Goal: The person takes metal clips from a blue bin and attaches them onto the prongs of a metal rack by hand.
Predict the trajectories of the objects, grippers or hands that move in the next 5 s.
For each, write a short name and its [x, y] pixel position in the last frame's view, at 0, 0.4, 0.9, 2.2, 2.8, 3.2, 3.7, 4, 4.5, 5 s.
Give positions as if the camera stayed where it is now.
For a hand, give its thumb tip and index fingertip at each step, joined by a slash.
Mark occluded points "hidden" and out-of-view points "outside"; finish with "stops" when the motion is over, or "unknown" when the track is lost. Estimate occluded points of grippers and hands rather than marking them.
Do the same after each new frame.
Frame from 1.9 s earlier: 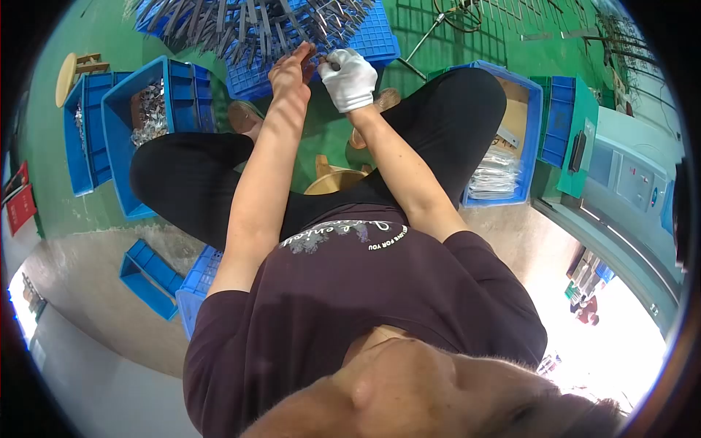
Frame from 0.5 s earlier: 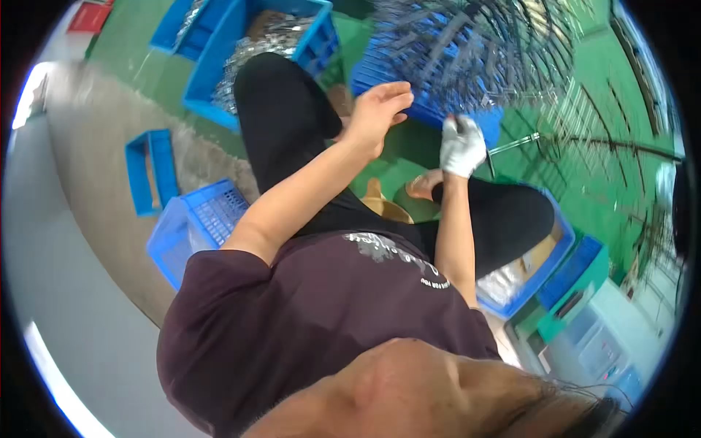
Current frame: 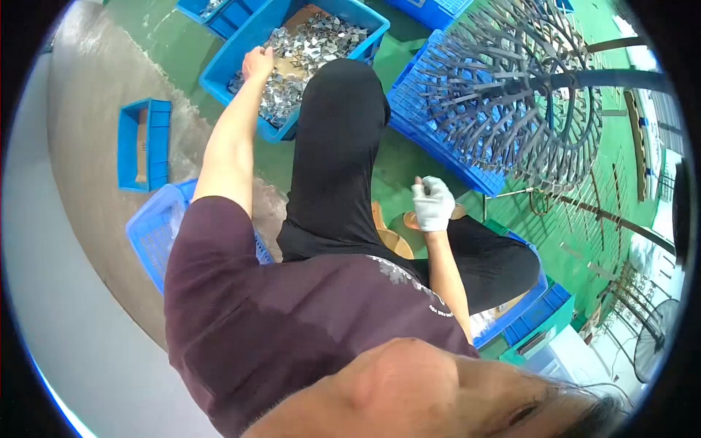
handful of metal clips: hidden hidden hidden [269, 70] [264, 76] [251, 66] [437, 175] [459, 194] [454, 210] [452, 203]
small metal clip: hidden hidden hidden hidden hidden hidden [461, 202] [466, 220] [474, 217] [482, 203]
left hand: [273, 46]/[263, 47] [314, 46]/[297, 36] [326, 52]/[312, 51] [261, 51]/[271, 56] [269, 61]/[268, 62] [238, 56]/[248, 40] [432, 148]/[462, 139] [466, 171]/[483, 175] [472, 210]/[471, 202] [470, 197]/[470, 195]
right hand: [418, 182]/[422, 187] [400, 184]/[406, 186] [405, 182]/[410, 186] [417, 185]/[421, 186] [417, 184]/[421, 186] [418, 181]/[422, 181] [462, 214]/[457, 206] [466, 227]/[466, 220] [479, 224]/[484, 220] [482, 207]/[483, 206]

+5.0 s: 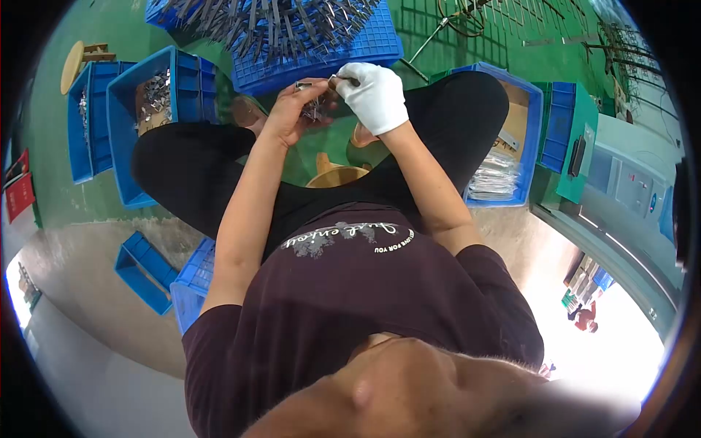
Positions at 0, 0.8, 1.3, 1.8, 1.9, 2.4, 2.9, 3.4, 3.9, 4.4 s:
handful of metal clips: [313, 106] [301, 74] [305, 65] [309, 63] [309, 63] [311, 62] [312, 61] [312, 61] [305, 68] [295, 92]
small metal clip: [335, 78] [331, 46] hidden hidden hidden hidden hidden hidden hidden hidden
left hand: [320, 84]/[325, 82] [301, 45]/[308, 48] [309, 32]/[302, 39] [310, 33]/[302, 37] [312, 34]/[302, 37] [310, 33]/[303, 36] [310, 33]/[303, 36] [310, 32]/[303, 36] [304, 40]/[302, 40] [318, 99]/[316, 88]
right hand: [338, 80]/[342, 78] [334, 47]/[338, 45] [330, 47]/[334, 46] [327, 44]/[333, 43] [327, 44]/[332, 43] [326, 42]/[337, 45] [326, 46]/[334, 45] [325, 44]/[331, 43] [325, 40]/[334, 43] [307, 87]/[307, 78]

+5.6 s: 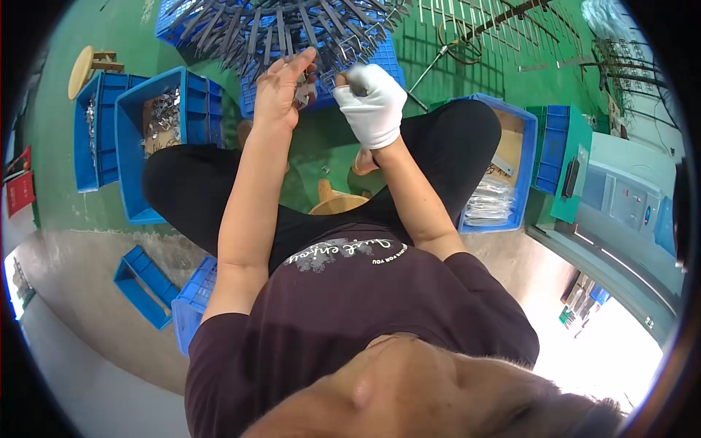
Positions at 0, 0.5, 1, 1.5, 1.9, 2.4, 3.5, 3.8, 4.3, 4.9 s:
handful of metal clips: [305, 94] [305, 94] [305, 92] [303, 96] [292, 110] [291, 117] [306, 80] [308, 81] [307, 78] [309, 74]
left hand: [309, 52]/[308, 57] [309, 54]/[310, 55] [311, 54]/[311, 54] [303, 55]/[306, 58] [279, 79]/[292, 82] [267, 101]/[281, 93] [312, 38]/[310, 48] stops
right hand: [341, 78]/[349, 79] [332, 70]/[339, 69] [328, 73]/[340, 71] [330, 73]/[337, 70] [330, 131]/[332, 121] [319, 124]/[328, 125] [335, 68]/[348, 73] [333, 63]/[347, 69] stops

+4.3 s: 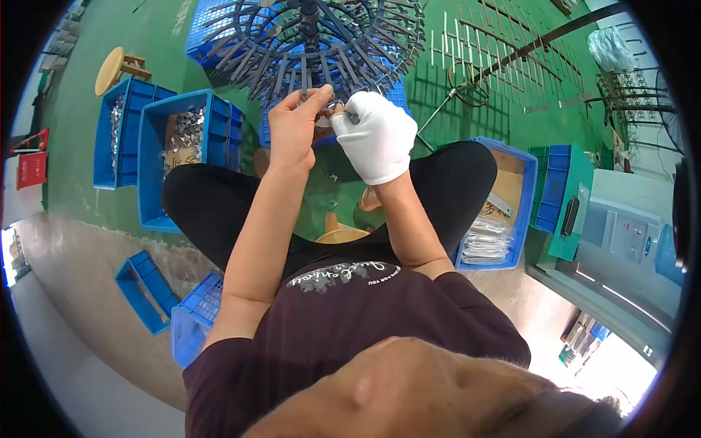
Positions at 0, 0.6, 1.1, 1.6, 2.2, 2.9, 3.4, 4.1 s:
handful of metal clips: [322, 122] [324, 118] [323, 120] [301, 168] [315, 165] [319, 158] [322, 144] [322, 144]
left hand: [328, 87]/[326, 92] [330, 86]/[328, 91] [328, 83]/[326, 91] [287, 149]/[302, 144] [303, 148]/[315, 142] [323, 143]/[326, 143] [328, 126]/[322, 128] [329, 126]/[323, 128]
right hand: [340, 110]/[353, 116] [341, 107]/[354, 113] [339, 102]/[355, 110] [328, 175]/[333, 171] [333, 166]/[336, 162] [340, 146]/[346, 146] [334, 139]/[339, 139] [334, 137]/[340, 136]

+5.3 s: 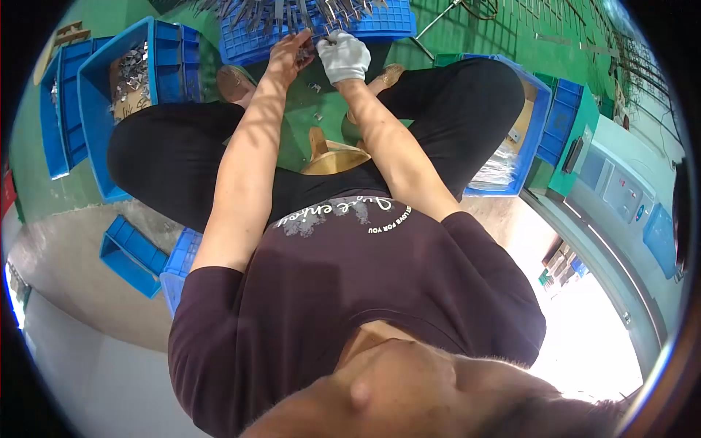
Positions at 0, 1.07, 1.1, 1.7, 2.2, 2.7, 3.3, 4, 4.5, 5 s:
handful of metal clips: [303, 54] [299, 70] [301, 71] [294, 71] [296, 64] [287, 53] [282, 57] [292, 43] stops
left hand: [306, 31]/[307, 36] [296, 50]/[303, 56] [299, 50]/[305, 57] [316, 60]/[314, 53] [315, 65]/[316, 48] [298, 39]/[299, 31] [294, 41]/[299, 33] [308, 27]/[303, 28] stops
right hand: [323, 41]/[329, 42] [316, 59]/[319, 56] [316, 59]/[319, 56] [318, 57]/[324, 60] [319, 51]/[323, 50] [326, 41]/[332, 40] [326, 43]/[333, 43] [318, 38]/[325, 39] stops

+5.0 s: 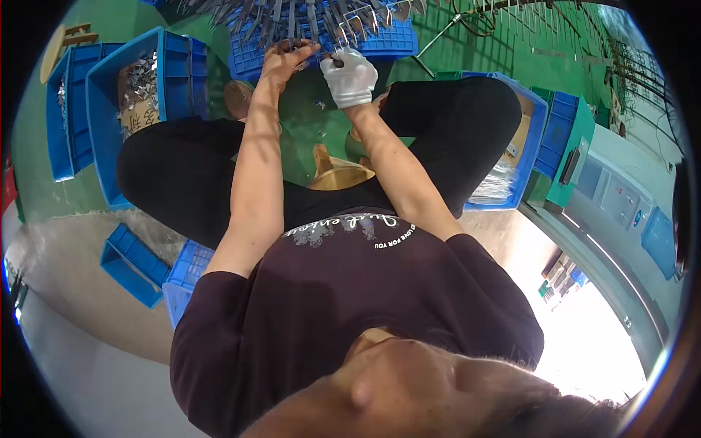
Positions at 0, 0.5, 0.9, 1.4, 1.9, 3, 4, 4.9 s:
handful of metal clips: [298, 58] [299, 58] [299, 59] [301, 61] [301, 61] [311, 70] [293, 114] [302, 90]
left hand: [315, 47]/[311, 46] [315, 47]/[312, 46] [314, 46]/[307, 45] [314, 46]/[310, 45] [314, 46]/[309, 46] [316, 45]/[320, 47] [295, 94]/[301, 100] [292, 64]/[307, 65]
right hand: [328, 58]/[331, 57] [326, 58]/[333, 58] [326, 57]/[334, 58] [327, 56]/[334, 58] [328, 57]/[334, 57] [319, 103]/[327, 102] [297, 105]/[298, 106] [325, 136]/[328, 131]

